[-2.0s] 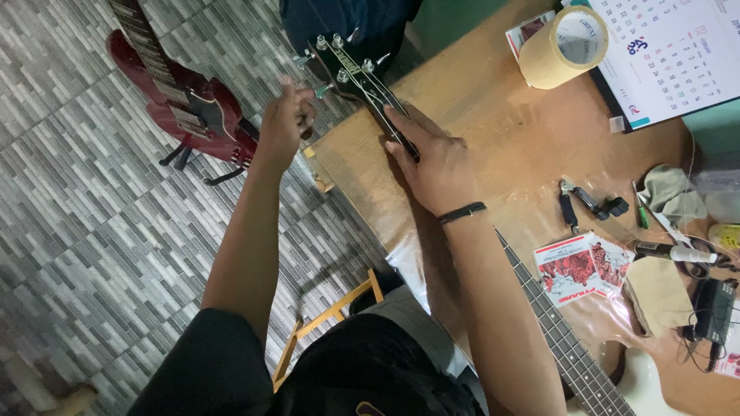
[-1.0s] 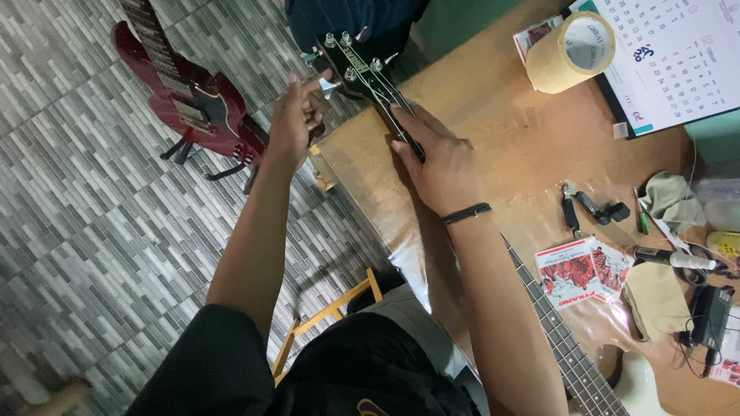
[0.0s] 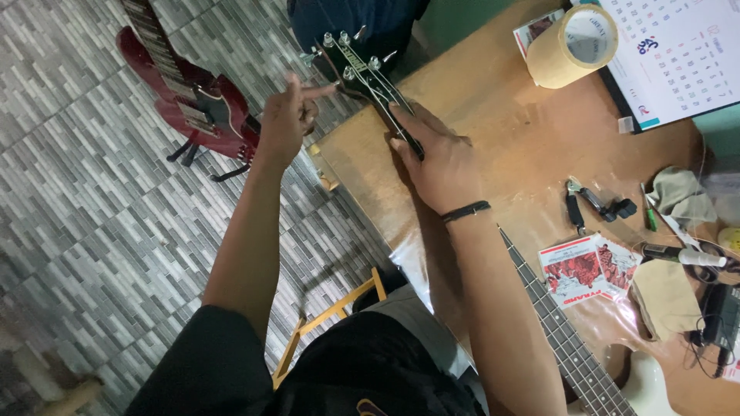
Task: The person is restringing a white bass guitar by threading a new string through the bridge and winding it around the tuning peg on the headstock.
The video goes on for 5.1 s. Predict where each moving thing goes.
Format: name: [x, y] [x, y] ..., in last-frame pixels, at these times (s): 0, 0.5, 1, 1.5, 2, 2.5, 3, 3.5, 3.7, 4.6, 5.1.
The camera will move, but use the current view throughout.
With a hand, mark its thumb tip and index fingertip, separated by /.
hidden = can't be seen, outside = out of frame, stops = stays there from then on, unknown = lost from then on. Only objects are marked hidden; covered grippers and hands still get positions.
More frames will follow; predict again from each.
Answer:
left hand: [291, 81]/[333, 89] [289, 68]/[333, 72] [289, 80]/[332, 88] [291, 76]/[334, 87] [285, 67]/[334, 73] [298, 80]/[332, 89] [292, 74]/[330, 73] [344, 80]/[347, 71] [345, 75]/[344, 67] [350, 78]/[343, 72] [348, 80]/[345, 78]

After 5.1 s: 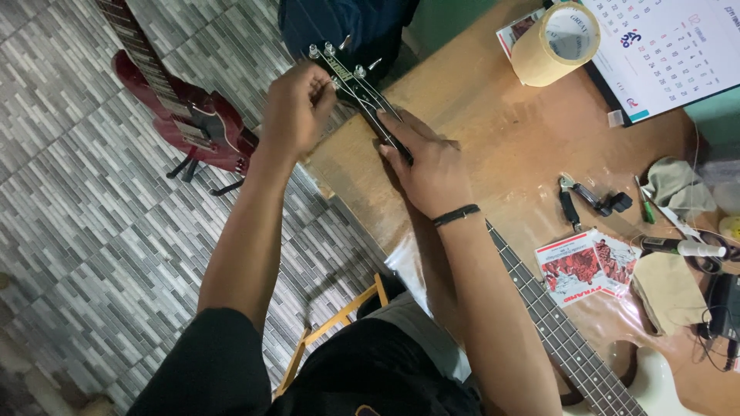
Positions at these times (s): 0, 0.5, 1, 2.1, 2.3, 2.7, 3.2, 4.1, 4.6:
metal bass string: [370, 114] [369, 110] [364, 108] [372, 117] [375, 118] [368, 110] [367, 109] [382, 95] [395, 108]
left hand: [332, 90]/[328, 88] [330, 82]/[327, 85] [330, 88]/[325, 80] [330, 87]/[324, 86] [331, 90]/[325, 85] [330, 89]/[326, 84] [331, 86]/[330, 83] [352, 104]/[336, 98] [362, 119]/[356, 109]
right hand: [385, 146]/[382, 113] [382, 133]/[383, 114] [378, 108]/[382, 109] [384, 105]/[384, 108] [386, 105]/[389, 104] [379, 98]/[388, 102] [377, 100]/[382, 103] [397, 91]/[403, 98] [406, 108]/[407, 121]

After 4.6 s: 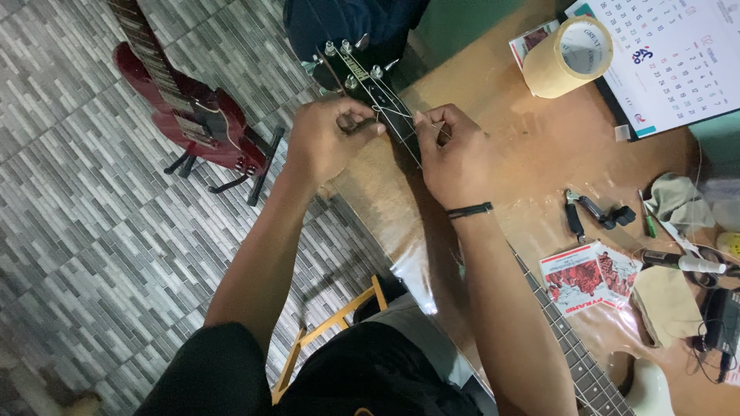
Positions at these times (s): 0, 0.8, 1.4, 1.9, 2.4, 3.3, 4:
metal bass string: [412, 117] [438, 123] [443, 116] [447, 99] [410, 90] [423, 93] [405, 109]
left hand: [376, 125]/[370, 115] [382, 103]/[383, 96] [370, 87]/[366, 102] [370, 95]/[372, 109] [369, 99]/[361, 103] [375, 98]/[374, 101] [373, 105]/[375, 116]
right hand: [422, 116]/[422, 129] [415, 109]/[421, 130] [423, 101]/[424, 119] [433, 83]/[430, 94] [419, 82]/[417, 89] [436, 88]/[430, 95] [378, 103]/[388, 95]

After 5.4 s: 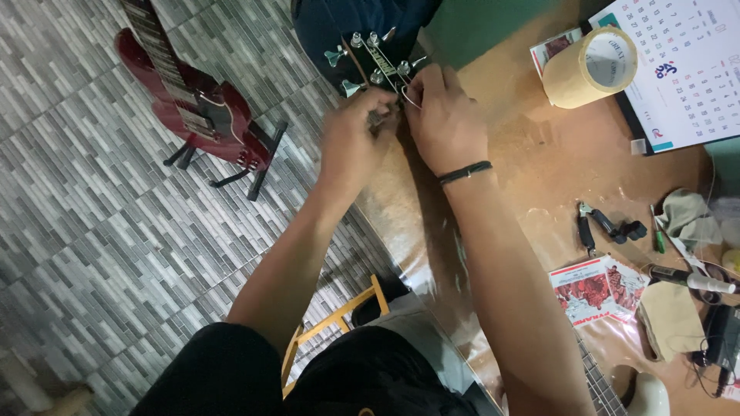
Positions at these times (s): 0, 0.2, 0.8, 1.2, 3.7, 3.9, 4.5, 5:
metal bass string: [410, 102] [426, 101] [424, 92] [438, 83] [665, 319] outside [531, 373] [679, 400]
left hand: [396, 118]/[397, 101] [397, 112]/[399, 108] [398, 100]/[399, 109] [401, 103]/[393, 119] [632, 268]/[616, 260] outside/[722, 408] outside outside
right hand: [415, 92]/[421, 92] [422, 98]/[421, 93] [417, 87]/[424, 86] [433, 83]/[440, 82] outside outside outside outside

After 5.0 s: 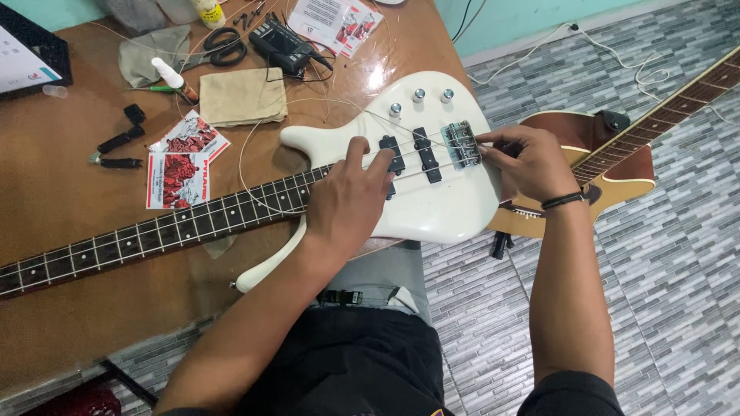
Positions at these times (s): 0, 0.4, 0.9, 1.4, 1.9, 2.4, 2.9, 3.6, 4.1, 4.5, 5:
metal bass string: [245, 144] [255, 139] [261, 154] [270, 145] [275, 139] [273, 141] [324, 170] [240, 217] [258, 228] [314, 202] [374, 189]
left hand: [386, 178]/[386, 159] [401, 156]/[411, 141] [427, 158]/[423, 159] [443, 152]/[447, 155] [458, 148]/[458, 144] [443, 151]/[456, 132] [258, 116]/[219, 63] outside/[26, 204] [13, 186]/[76, 206] [49, 195]/[110, 208] [190, 200]/[211, 216]
right hand: [485, 149]/[479, 139] [483, 147]/[480, 140] [484, 149]/[480, 138] [479, 147]/[477, 140] [481, 147]/[480, 134] [503, 136]/[502, 139] [570, 110]/[581, 108] [510, 126]/[515, 131] [510, 121]/[504, 116] [546, 90]/[543, 94] [553, 95]/[549, 89]

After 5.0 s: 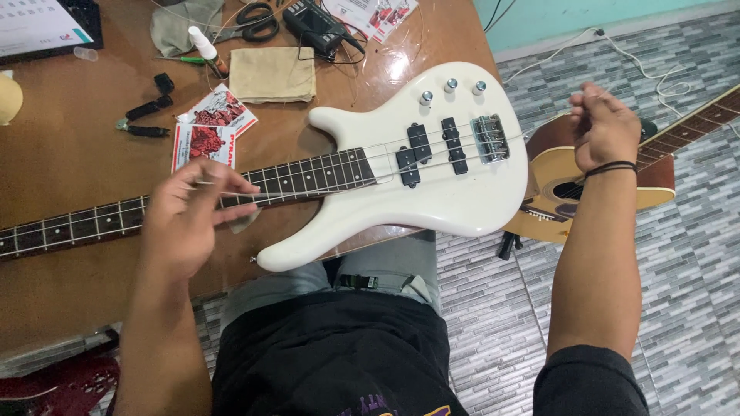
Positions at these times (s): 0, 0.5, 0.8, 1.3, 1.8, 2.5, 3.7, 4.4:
metal bass string: [399, 172] [407, 171] [439, 195] [495, 140] [507, 137] [545, 120] [590, 91] [585, 85]
left hand: [222, 165]/[240, 184] [233, 178]/[235, 184] [285, 174]/[298, 170] [348, 161]/[356, 162] [372, 155]/[372, 156] [396, 141]/[389, 123] [486, 134]/[476, 138] [497, 132]/[491, 137]
right hand: [585, 93]/[581, 87] [557, 111]/[555, 104] [551, 104]/[546, 96] [599, 61]/[590, 56] [606, 53]/[596, 51] [554, 98]/[550, 88] [623, 55]/[619, 58] [570, 90]/[567, 81]

